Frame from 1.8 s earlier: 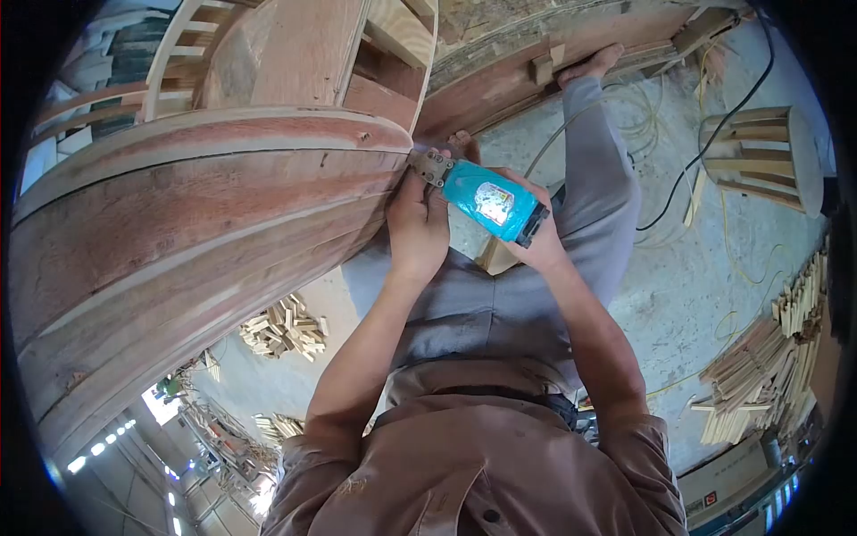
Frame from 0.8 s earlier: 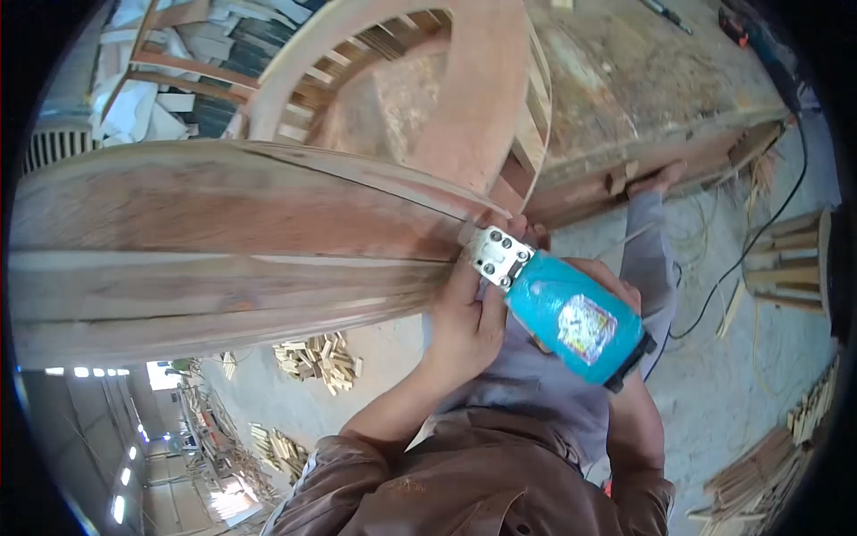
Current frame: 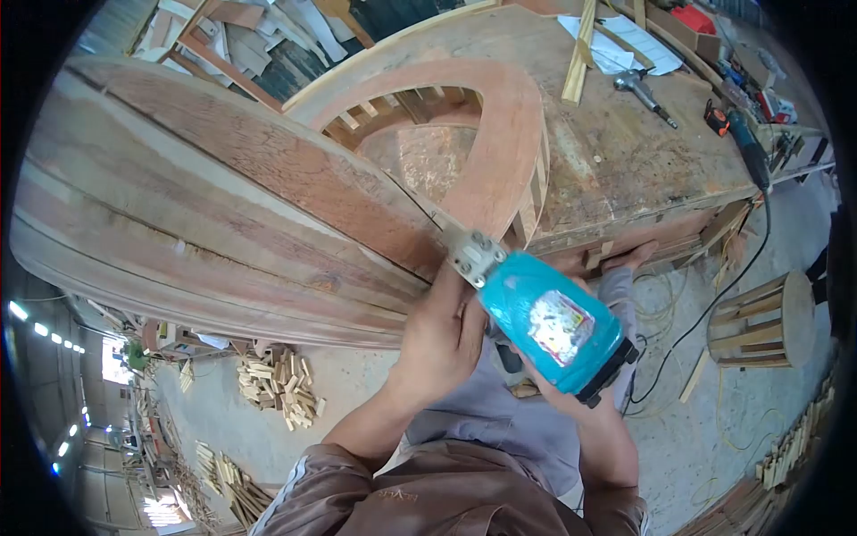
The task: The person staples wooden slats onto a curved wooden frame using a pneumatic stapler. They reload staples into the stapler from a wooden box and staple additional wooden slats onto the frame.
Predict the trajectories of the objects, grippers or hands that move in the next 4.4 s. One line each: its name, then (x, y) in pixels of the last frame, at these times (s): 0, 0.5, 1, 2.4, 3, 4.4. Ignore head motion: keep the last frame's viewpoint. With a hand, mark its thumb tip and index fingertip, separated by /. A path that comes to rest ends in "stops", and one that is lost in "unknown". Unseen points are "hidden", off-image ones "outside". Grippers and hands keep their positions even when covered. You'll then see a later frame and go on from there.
teal pneumatic stapler: (546, 316) (538, 350) hidden hidden hidden hidden
curved slatted wooden chair frame: (261, 221) (261, 221) (244, 206) (215, 208) (205, 226) (277, 129)
left hand: (488, 294)/(482, 258) (396, 320)/(372, 263) unknown
right hand: (507, 362)/(536, 288) (480, 419)/(496, 366) unknown

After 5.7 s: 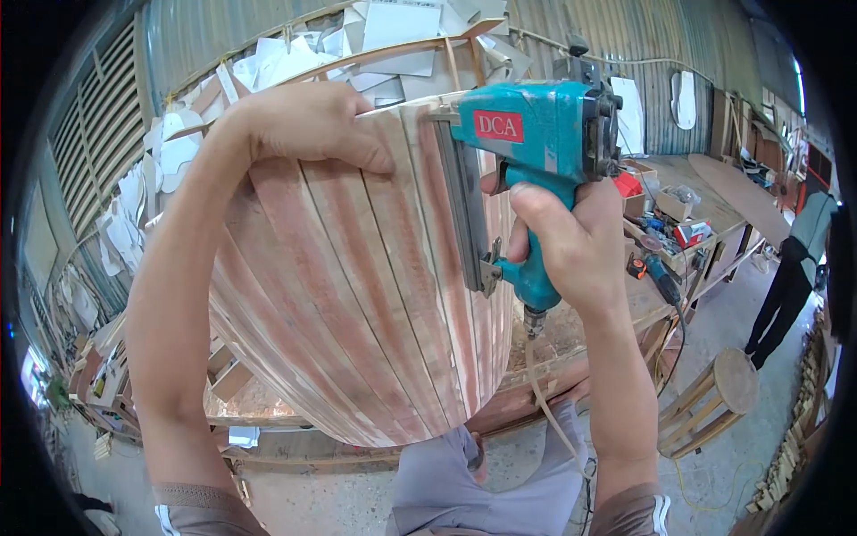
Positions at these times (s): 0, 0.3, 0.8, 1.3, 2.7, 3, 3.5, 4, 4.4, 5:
teal pneumatic stapler: (525, 158) (502, 158) (501, 202) (422, 183) (532, 259) (529, 166) (489, 140) (442, 152) (435, 158) (384, 172)
curved slatted wooden chair frame: (368, 275) (356, 284) (334, 291) (311, 298) (340, 285) (366, 264) (360, 267) (334, 281) (335, 280) (308, 292)
left hand: (382, 177)/(361, 150) (386, 174)/(371, 154) (330, 206)/(328, 176) (330, 198)/(329, 174) (217, 196)/(202, 213) (351, 165)/(366, 131) (375, 167)/(356, 151) (346, 176)/(329, 162) (345, 174)/(331, 158) (315, 191)/(290, 178)
right hand: (517, 187)/(509, 171) (485, 188)/(483, 171) (490, 238)/(480, 206) (413, 228)/(407, 199) (520, 279)/(512, 275) (526, 189)/(512, 183) (478, 165)/(479, 155) (424, 187)/(426, 175) (425, 188)/(412, 185) (369, 212)/(365, 198)

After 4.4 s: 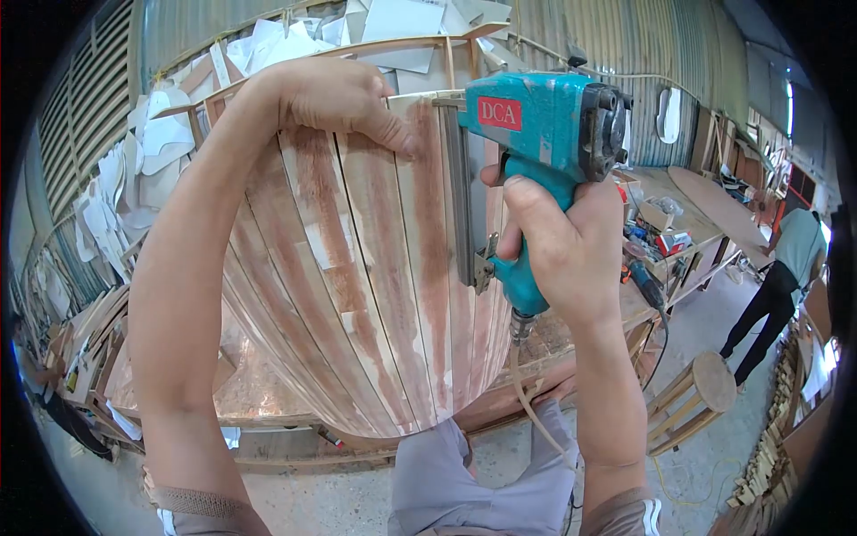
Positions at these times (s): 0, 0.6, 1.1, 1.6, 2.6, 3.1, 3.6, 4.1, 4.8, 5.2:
teal pneumatic stapler: (533, 150) (494, 154) (505, 200) (568, 249) (577, 145) (532, 145) (526, 153) (536, 153) (469, 158) (536, 237)
curved slatted wooden chair frame: (372, 268) (346, 280) (340, 277) (399, 260) (411, 258) (379, 266) (371, 266) (371, 270) (353, 279) (369, 280)
left hand: (398, 154)/(376, 136) (370, 167)/(332, 151) (337, 147)/(319, 134) (292, 148)/(274, 161) (417, 154)/(383, 136) (384, 163)/(356, 142) (383, 161)/(360, 142) (386, 163)/(360, 143) (352, 175)/(340, 148) (284, 211)/(297, 181)
right hand: (525, 177)/(499, 172) (477, 192)/(460, 178) (489, 234)/(472, 226) (564, 276)/(554, 271) (565, 168)/(559, 163) (521, 184)/(497, 184) (501, 185)/(505, 177) (517, 195)/(504, 176) (445, 203)/(439, 182) (522, 264)/(512, 237)

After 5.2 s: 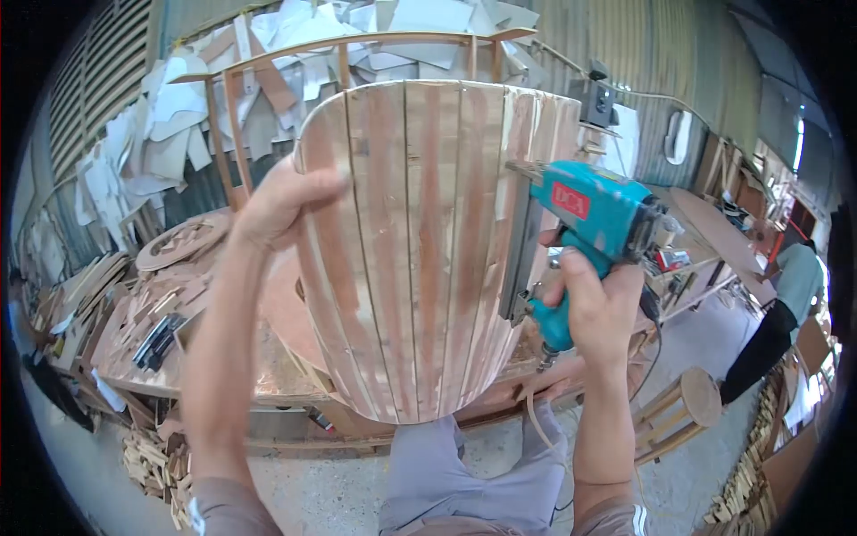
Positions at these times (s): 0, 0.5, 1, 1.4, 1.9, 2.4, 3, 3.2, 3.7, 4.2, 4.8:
teal pneumatic stapler: (583, 228) (652, 201) (632, 176) (635, 202) (577, 188) (607, 302) (675, 261) (678, 257) (682, 255) (572, 412) (551, 414)
curved slatted wooden chair frame: (415, 255) (483, 258) (470, 269) (463, 271) (436, 277) (467, 271) (568, 280) (567, 271) (567, 271) (542, 285) (498, 379)
left hand: (342, 175)/(348, 150) (463, 178)/(456, 152) (468, 179)/(467, 150) (447, 220)/(444, 185) (447, 220)/(454, 191) (429, 295)/(432, 272) (580, 278)/(575, 265) (579, 279)/(574, 264) (578, 281)/(573, 266) (509, 386)/(510, 372) (510, 376)/(514, 363)
right hand: (570, 250)/(560, 227) (637, 233)/(629, 195) (614, 209)/(598, 193) (616, 233)/(607, 211) (536, 233)/(537, 200) (587, 321)/(590, 296) (644, 294)/(646, 287) (649, 287)/(650, 282) (651, 287)/(653, 267) (543, 424)/(573, 390) (527, 427)/(555, 387)

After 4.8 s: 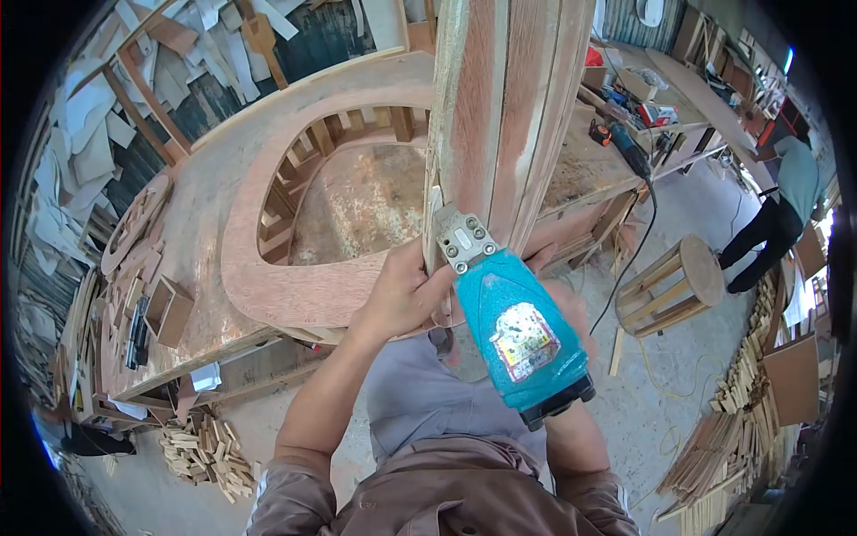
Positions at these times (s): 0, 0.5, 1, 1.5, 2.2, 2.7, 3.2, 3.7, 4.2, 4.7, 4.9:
teal pneumatic stapler: (516, 328) (515, 361) (458, 423) (479, 377) (475, 377) (475, 372) (479, 375) (480, 372) (485, 371) stops
left hand: (455, 268)/(458, 248) (431, 297)/(433, 284) (431, 355)/(431, 342) (458, 360)/(464, 335) (442, 352)/(461, 338) (443, 346)/(460, 332) (448, 345)/(458, 333) (456, 341)/(460, 330) (456, 338)/(458, 326) (455, 332)/(456, 315) (450, 332)/(454, 318)
right hand: (482, 348)/(516, 286) (493, 369)/(517, 334) (457, 419)/(460, 407) (470, 387)/(478, 362) (468, 381)/(472, 361) (467, 375)/(474, 351) (464, 381)/(477, 352) (466, 378)/(479, 348) (465, 379)/(482, 343) (465, 369)/(484, 334) (467, 368)/(482, 335)

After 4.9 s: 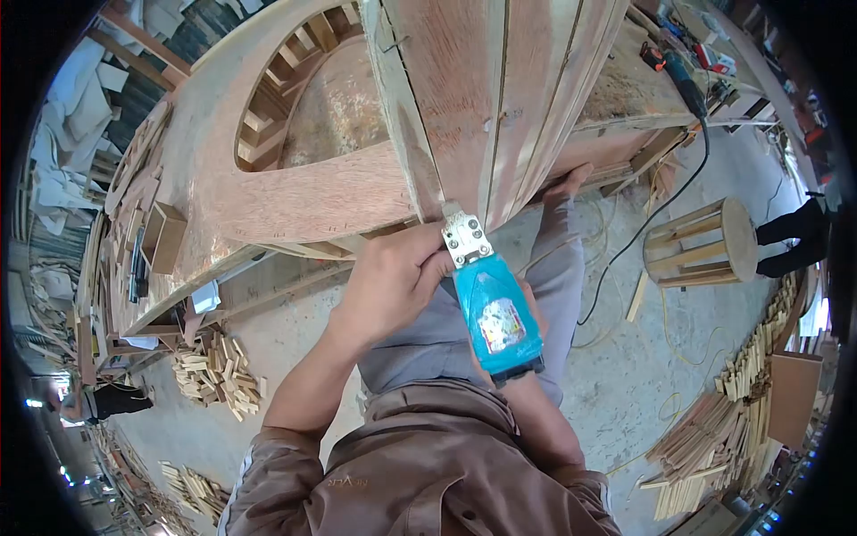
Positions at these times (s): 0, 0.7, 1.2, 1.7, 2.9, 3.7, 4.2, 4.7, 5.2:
teal pneumatic stapler: (493, 308) (496, 303) (514, 309) (516, 289) (503, 301) (506, 297) (511, 290) (516, 297) (521, 298)
left hand: (446, 260)/(453, 240) (446, 243)/(440, 227) (446, 235)/(433, 225) (438, 220)/(428, 203) (479, 271)/(478, 266) (485, 264)/(490, 252) (488, 252)/(493, 242) stops
right hand: (465, 310)/(490, 266) (454, 310)/(492, 253) (467, 306)/(501, 256) (449, 302)/(487, 238) (488, 310)/(501, 284) (494, 300)/(503, 276) (494, 298)/(506, 270) (497, 304)/(512, 272) (503, 301)/(517, 267)

